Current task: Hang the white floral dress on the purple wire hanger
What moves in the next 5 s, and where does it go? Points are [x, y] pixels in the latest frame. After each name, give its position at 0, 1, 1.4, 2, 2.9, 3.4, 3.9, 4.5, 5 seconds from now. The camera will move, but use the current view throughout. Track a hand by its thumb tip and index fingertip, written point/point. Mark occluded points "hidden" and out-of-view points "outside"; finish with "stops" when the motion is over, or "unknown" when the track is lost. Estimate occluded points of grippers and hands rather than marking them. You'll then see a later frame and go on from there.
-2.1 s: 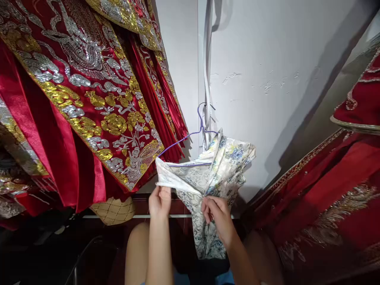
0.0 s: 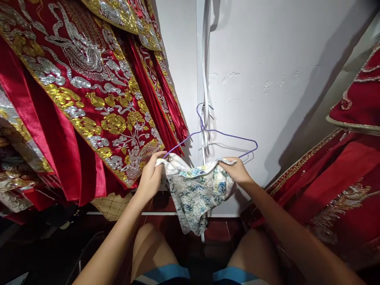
white floral dress: [196, 190] [215, 183] [217, 185] [213, 181] [177, 225] [202, 190] [204, 189] [199, 188] [211, 184]
purple wire hanger: [207, 145] [203, 137] [201, 138] [176, 133] [206, 182] [202, 142] [210, 147] stops
left hand: [162, 162]/[168, 154] [166, 144]/[169, 147] [170, 151]/[175, 147] [169, 143]/[166, 151] [192, 195]/[202, 194] [178, 203]/[181, 197] [199, 218]/[194, 204] [183, 215]/[171, 208] [208, 222]/[209, 232]
right hand: [217, 163]/[224, 169] [250, 144]/[247, 150] unknown

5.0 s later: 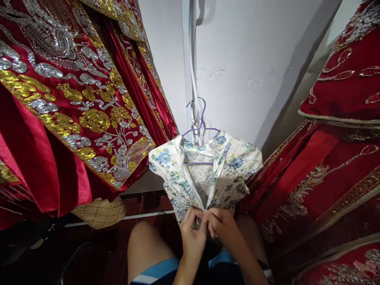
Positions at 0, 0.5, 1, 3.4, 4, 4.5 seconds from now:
white floral dress: [203, 178] [203, 176] [207, 177] [214, 222] [186, 189] [191, 194]
left hand: [203, 214]/[204, 223] [215, 217]/[215, 225] [204, 155]/[207, 150] [175, 231]/[163, 241] [156, 172]/[161, 170] [174, 144]/[177, 146]
right hand: [203, 211]/[207, 230] [206, 141]/[205, 153] [208, 153]/[208, 162] [242, 179]/[238, 176] [210, 151]/[215, 159] [216, 166]/[217, 171]

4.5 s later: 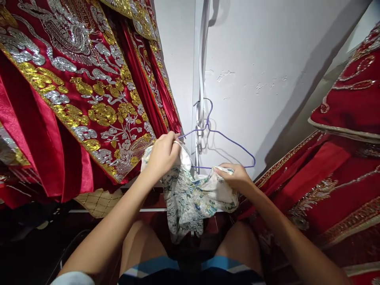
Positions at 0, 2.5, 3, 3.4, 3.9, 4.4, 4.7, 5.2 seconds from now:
white floral dress: [189, 194] hidden hidden [186, 190] [193, 180] [204, 174] [204, 176] [201, 178]
purple wire hanger: [209, 146] hidden hidden hidden [201, 143] stops
right hand: [216, 169]/[217, 174] [248, 282]/[211, 249] [223, 219]/[214, 216] [203, 208]/[205, 215] [203, 214]/[208, 227] [201, 203]/[205, 216] [206, 152]/[205, 159] [208, 152]/[207, 159]

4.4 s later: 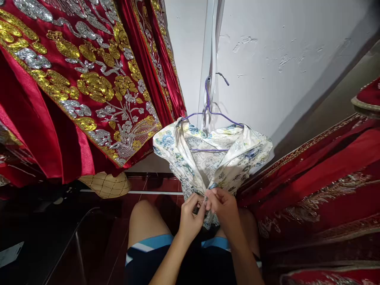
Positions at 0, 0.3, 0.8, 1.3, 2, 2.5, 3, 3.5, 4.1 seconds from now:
white floral dress: [209, 162] [210, 165] [208, 167] [195, 159] [219, 164] [215, 184] [202, 217] [203, 189] [197, 176]
purple wire hanger: [208, 129] [208, 129] [208, 129] [208, 129] [208, 132] [189, 125] [203, 127] stops
left hand: [206, 204]/[204, 213] [212, 206]/[211, 214] [203, 156]/[205, 142] [160, 115]/[162, 122] [180, 175]/[181, 181] [185, 182]/[186, 189] [206, 194]/[213, 185] [172, 183]/[166, 191] [168, 149]/[163, 158]
right hand: [206, 191]/[210, 205] [214, 138]/[213, 146] [217, 138]/[215, 146] [206, 163]/[209, 174] [214, 187]/[217, 199] [214, 198]/[220, 207] [196, 212]/[189, 203] [223, 150]/[221, 136] [222, 151]/[231, 157]

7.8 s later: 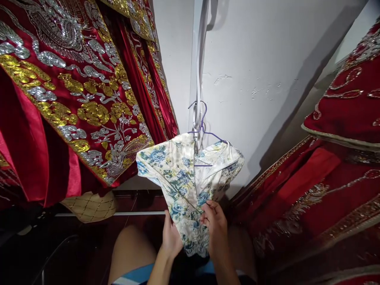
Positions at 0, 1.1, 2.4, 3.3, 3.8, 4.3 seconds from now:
white floral dress: [191, 184] [195, 180] [193, 175] [203, 193] [196, 231] [224, 248]
purple wire hanger: [203, 144] [203, 144] [203, 144] [190, 145] [195, 145] [195, 145]
left hand: [173, 207]/[193, 204] [196, 209]/[196, 215] [144, 145]/[144, 147] [170, 180]/[170, 179] [204, 207]/[208, 213] [192, 268]/[190, 253]
right hand: [205, 203]/[206, 203] [199, 195]/[201, 203] [203, 180]/[208, 188] [206, 203]/[210, 212] [193, 241]/[187, 225] [240, 238]/[231, 223]

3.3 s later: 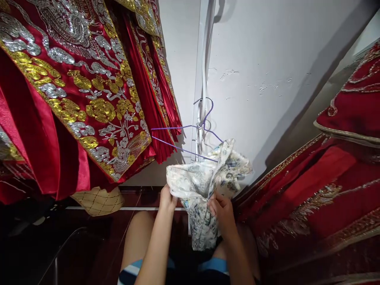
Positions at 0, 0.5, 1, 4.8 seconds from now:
white floral dress: [207, 190] [200, 227] [227, 244] hidden
left hand: [174, 177]/[174, 175] [208, 204]/[212, 210] [195, 263]/[193, 248] unknown
right hand: [210, 200]/[213, 209] [196, 236]/[191, 221] [245, 235]/[235, 220] unknown

